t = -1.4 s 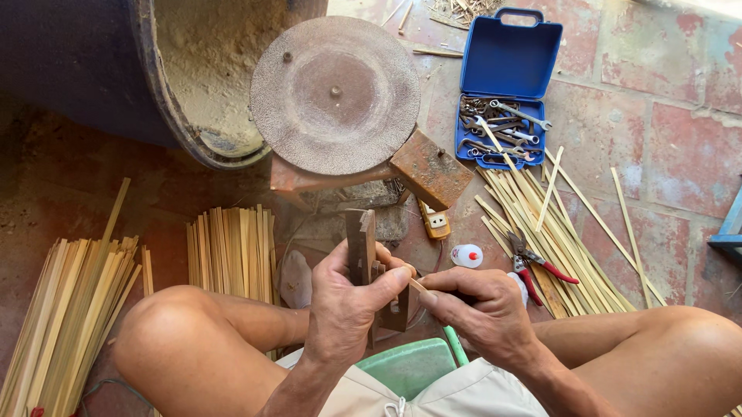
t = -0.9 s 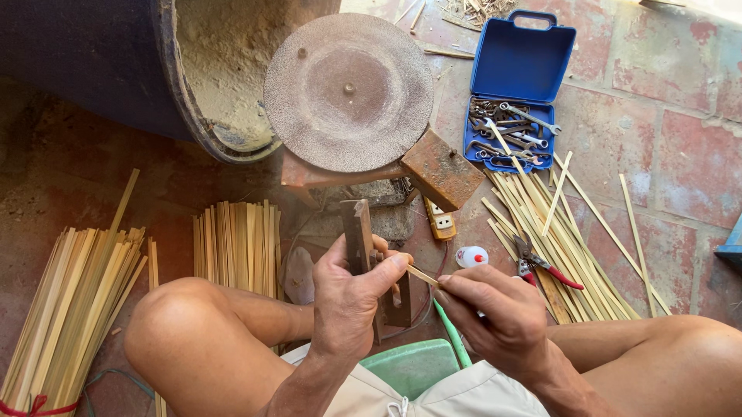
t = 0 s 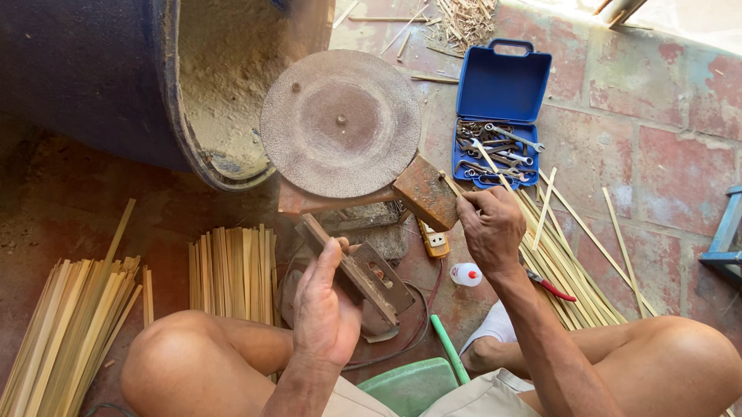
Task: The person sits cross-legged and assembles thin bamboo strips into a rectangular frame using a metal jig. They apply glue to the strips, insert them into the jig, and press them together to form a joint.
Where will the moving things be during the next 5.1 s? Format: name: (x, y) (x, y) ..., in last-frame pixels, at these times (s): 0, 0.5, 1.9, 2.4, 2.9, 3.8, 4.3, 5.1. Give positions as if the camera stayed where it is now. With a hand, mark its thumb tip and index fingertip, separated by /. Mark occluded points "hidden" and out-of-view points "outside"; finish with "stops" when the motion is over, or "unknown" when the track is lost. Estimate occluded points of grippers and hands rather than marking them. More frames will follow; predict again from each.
metal jig: (357, 276) (368, 272) (404, 197) (423, 174) (418, 173) stops
short bamboo strip: (452, 185) (438, 171) (445, 170) hidden hidden hidden hidden hidden
left hand: (327, 248)/(342, 242) (339, 246)/(351, 239) (391, 185)/(388, 179) (404, 152)/(390, 149) (405, 155)/(368, 138) (404, 157)/(367, 139) (406, 155)/(368, 124) (341, 204)/(310, 169)
right hand: (460, 194)/(464, 196) (454, 183)/(452, 179) (473, 196)/(471, 182) (452, 209)/(456, 198) (447, 206)/(452, 195) (476, 190)/(475, 183) (440, 216)/(460, 176) (439, 207)/(454, 187)

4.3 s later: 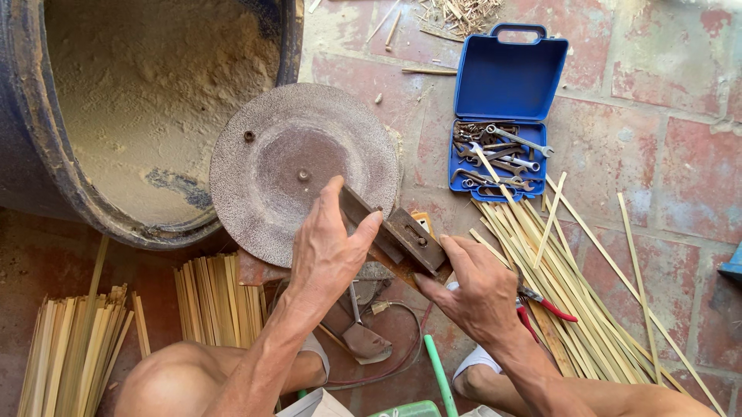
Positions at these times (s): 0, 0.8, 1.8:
metal jig: (392, 232) (394, 223) (392, 215)
left hand: (378, 215)/(334, 174) (310, 266)/(271, 228) (316, 284)/(277, 247)
right hand: (422, 278)/(443, 235) (421, 262)/(439, 238) (422, 256)/(437, 236)

